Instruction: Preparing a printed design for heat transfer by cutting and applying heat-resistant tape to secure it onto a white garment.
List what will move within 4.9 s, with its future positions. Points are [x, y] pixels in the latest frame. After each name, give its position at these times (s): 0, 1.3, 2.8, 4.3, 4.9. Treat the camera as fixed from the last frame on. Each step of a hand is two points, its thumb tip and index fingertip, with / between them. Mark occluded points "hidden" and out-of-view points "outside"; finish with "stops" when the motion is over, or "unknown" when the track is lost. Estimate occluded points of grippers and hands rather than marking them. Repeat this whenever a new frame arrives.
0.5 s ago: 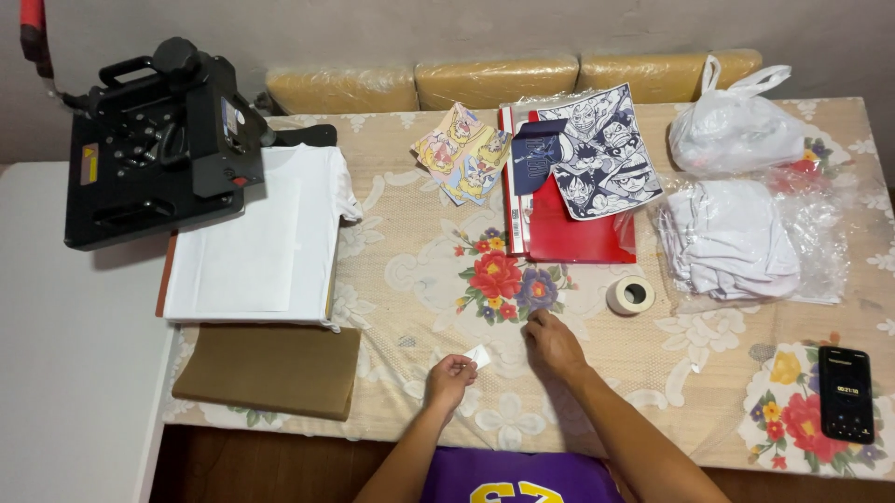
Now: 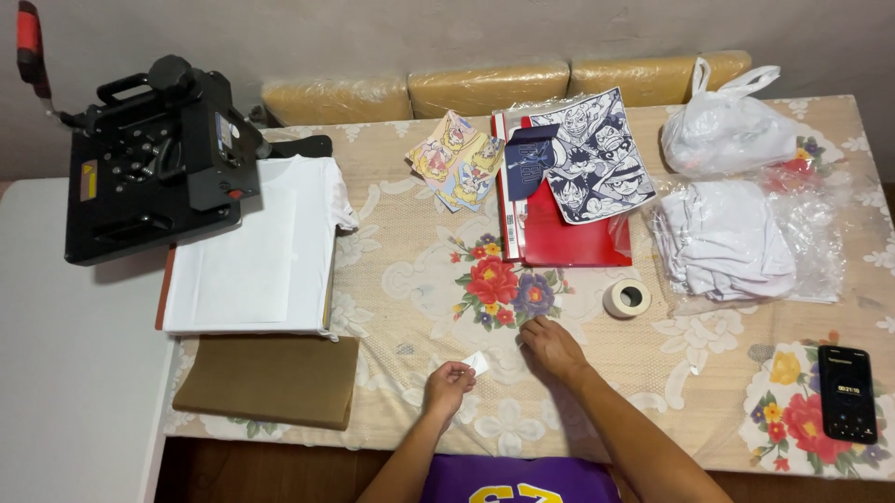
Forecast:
small white tape piece: [475, 363] [484, 350] [498, 367] [496, 368] [544, 367]
white tape strip: hidden [572, 284] [547, 282] stops
left hand: [472, 370]/[472, 372] [479, 354]/[475, 355] [496, 374]/[494, 372] [495, 376]/[492, 374] [541, 375]/[543, 365]
right hand: [522, 341]/[520, 341] [585, 288]/[578, 275] [576, 299]/[583, 304] [599, 339]/[592, 333] [552, 366]/[552, 354]

